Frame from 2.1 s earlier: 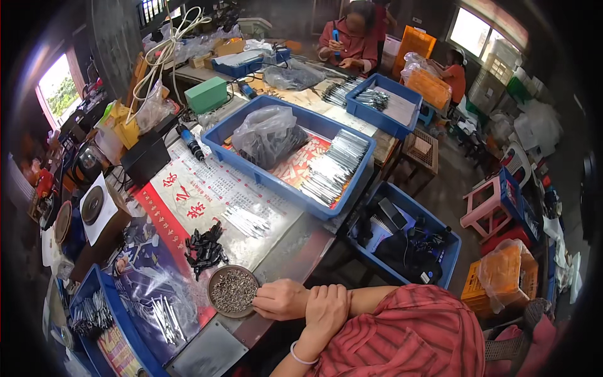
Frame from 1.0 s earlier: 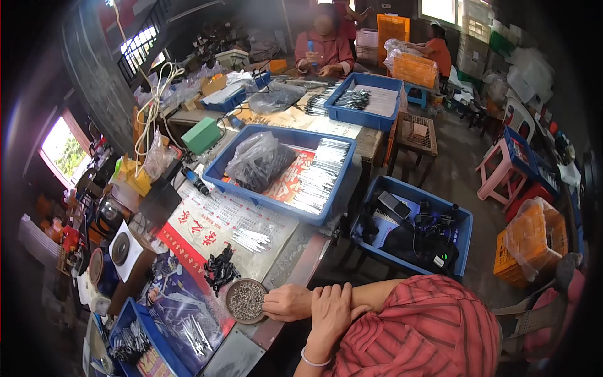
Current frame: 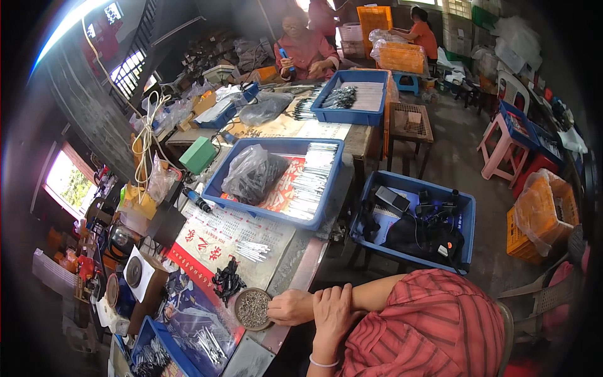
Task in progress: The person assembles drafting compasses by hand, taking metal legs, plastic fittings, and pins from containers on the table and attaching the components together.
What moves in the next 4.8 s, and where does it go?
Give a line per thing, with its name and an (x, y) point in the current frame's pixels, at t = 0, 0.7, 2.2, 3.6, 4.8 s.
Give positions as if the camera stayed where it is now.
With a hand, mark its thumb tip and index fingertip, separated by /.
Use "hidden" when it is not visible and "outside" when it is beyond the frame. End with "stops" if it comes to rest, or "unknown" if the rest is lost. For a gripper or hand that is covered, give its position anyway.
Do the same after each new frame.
left hand: (360, 311)/(350, 286) (361, 310)/(350, 286) (355, 300)/(352, 282) (363, 309)/(351, 285) (343, 327)/(335, 316)

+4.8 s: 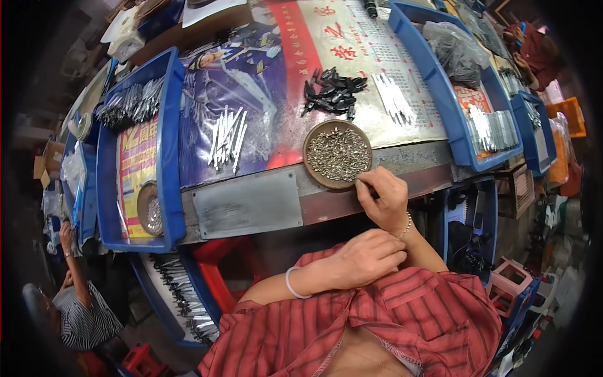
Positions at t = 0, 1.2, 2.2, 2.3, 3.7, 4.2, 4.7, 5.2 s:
silver compass leg with lead holder: hidden hidden (282, 224) (298, 223) (336, 240) (339, 203) (340, 222) (349, 228)
silver compass leg with needle tip: hidden hidden hidden hidden hidden (352, 197) (355, 226) (361, 233)
left hand: (392, 267)/(403, 253) (231, 122)/(234, 117) (283, 236)/(284, 214) (296, 233)/(299, 214) (342, 248)/(351, 239) (350, 203)/(366, 203) (357, 224)/(363, 230) (364, 233)/(369, 241)
right hand: (361, 182)/(364, 180) (359, 188)/(362, 185) (336, 337)/(327, 328) (338, 291)/(331, 284) (426, 94)/(426, 81) (364, 217)/(365, 217) (366, 211)/(359, 204) (362, 211)/(353, 218)

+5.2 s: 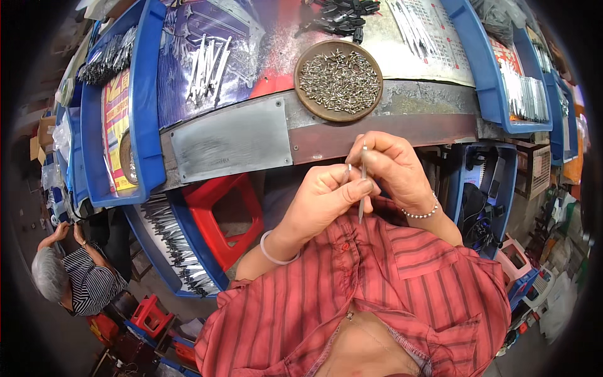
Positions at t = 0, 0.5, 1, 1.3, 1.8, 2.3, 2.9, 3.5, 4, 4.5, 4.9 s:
silver compass leg with lead holder: (348, 174) (370, 201) (362, 213) (327, 187) (336, 189) stops
silver compass leg with needle tip: (363, 181) (385, 212) (376, 226) (348, 189) stops
left hand: (366, 181)/(372, 193) (387, 216)/(394, 231) (378, 225)/(386, 239) (351, 193)/(361, 201) (357, 193)/(363, 201) (358, 191)/(361, 200) (357, 189)/(360, 197) (359, 193)/(366, 200) (359, 193)/(365, 199) (356, 190)/(361, 198) (357, 189)/(359, 198)
right hand: (366, 154)/(354, 162) (343, 170)/(329, 199) (340, 184)/(338, 194) (366, 167)/(358, 173) (356, 174)/(355, 174) (353, 170)/(353, 173) (352, 167)/(352, 171) (355, 171)/(354, 175) (353, 170)/(353, 175) stops

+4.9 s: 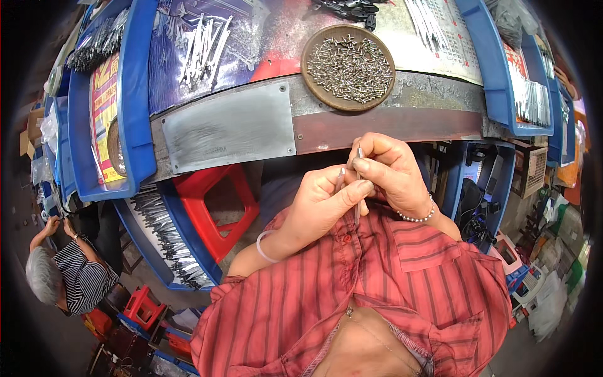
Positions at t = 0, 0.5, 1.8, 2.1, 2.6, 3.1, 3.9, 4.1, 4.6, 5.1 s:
silver compass leg with lead holder: (340, 179) (342, 181) (328, 177) (323, 171) (325, 165) (333, 170) (340, 161) (343, 162) (349, 174) (350, 190)
silver compass leg with needle tip: (358, 182) (359, 181) (349, 180) (342, 160) (338, 156) (390, 160) (355, 191) (354, 181) (358, 166) (357, 172)
left hand: (364, 183)/(365, 192) (367, 186)/(366, 194) (355, 179)/(358, 188) (346, 169)/(351, 183) (342, 165)/(348, 178) (336, 166)/(358, 183) (336, 170)/(348, 154) (341, 175)/(349, 165) (354, 179)/(359, 178) (355, 185)/(359, 181)
right hand: (358, 162)/(358, 167) (361, 161)/(359, 167) (373, 198)/(367, 194) (364, 211)/(347, 203) (361, 204)/(349, 195) (393, 180)/(396, 172) (360, 173)/(351, 165) (358, 163)/(355, 156) (354, 171)/(359, 161) (356, 176)/(359, 165)

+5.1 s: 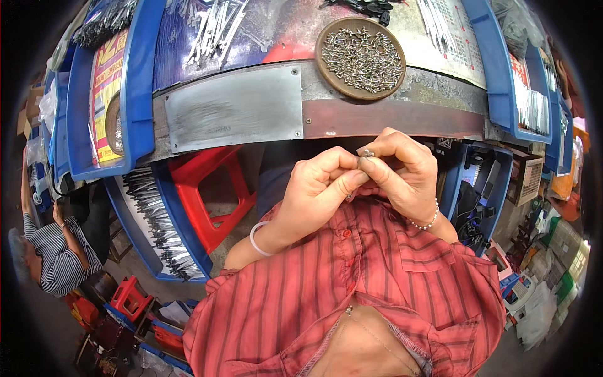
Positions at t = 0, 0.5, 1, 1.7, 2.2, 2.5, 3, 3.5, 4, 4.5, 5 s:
silver compass leg with lead holder: (355, 179) (352, 186) (351, 185) (351, 159) (335, 169) (340, 169) (347, 170) (337, 152) (326, 159) (320, 156) (345, 155)
silver compass leg with needle tip: (364, 160) (361, 165) (356, 185) (356, 159) (340, 169) (345, 170) (353, 171) (343, 154) (332, 161) (326, 158) (350, 156)
black plastic compass head: hidden hidden hidden hidden hidden hidden hidden hidden hidden outside (361, 109)
left hand: (361, 173)/(365, 171) (359, 178)/(362, 178) (365, 158)/(366, 165) (360, 129)/(367, 141) (314, 106)/(356, 136) (312, 132)/(346, 158) (328, 143)/(357, 171) (324, 134)/(350, 161) (314, 133)/(341, 158) (310, 132)/(337, 157) (330, 130)/(358, 156)
right hand: (363, 164)/(366, 154) (361, 166)/(364, 158) (363, 132)/(364, 140) (353, 99)/(359, 115) (346, 120)/(352, 129) (334, 178)/(335, 161) (306, 364)/(330, 354) (269, 281)/(297, 265) outside outside (373, 78)/(355, 89)

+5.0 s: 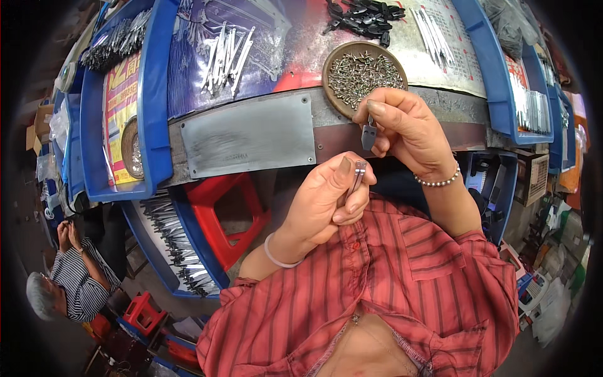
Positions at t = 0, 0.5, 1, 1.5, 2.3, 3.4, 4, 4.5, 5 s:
silver compass leg with lead holder: (356, 179) (360, 182) (359, 182) (363, 183) (356, 163) (337, 152) (341, 150) (346, 150) (350, 152)
silver compass leg with needle tip: (361, 180) (364, 182) (363, 182) (367, 183) (361, 163) (342, 152) (346, 150) (351, 150) (355, 152)
black plastic compass head: (368, 136) (367, 154) (363, 158) (369, 156) (360, 132) (340, 122) (344, 121) (350, 122) (354, 126)
small metal pin: hidden hidden hidden hidden hidden hidden (372, 75) (362, 117) (361, 126)
left hand: (342, 156)/(368, 179) (348, 154)/(374, 174) (342, 148)/(372, 166) (349, 149)/(377, 165) (339, 127)/(368, 142) (318, 122)/(351, 128) (325, 121)/(357, 125) (328, 119)/(360, 129) (330, 122)/(356, 134)
right hand: (378, 107)/(363, 117) (370, 124)/(358, 139) (371, 132)/(361, 143) (370, 127)/(362, 141) (364, 98)/(352, 114) (370, 76)/(375, 70) (383, 68)/(385, 68) (376, 112)/(361, 107) (370, 123)/(361, 105)

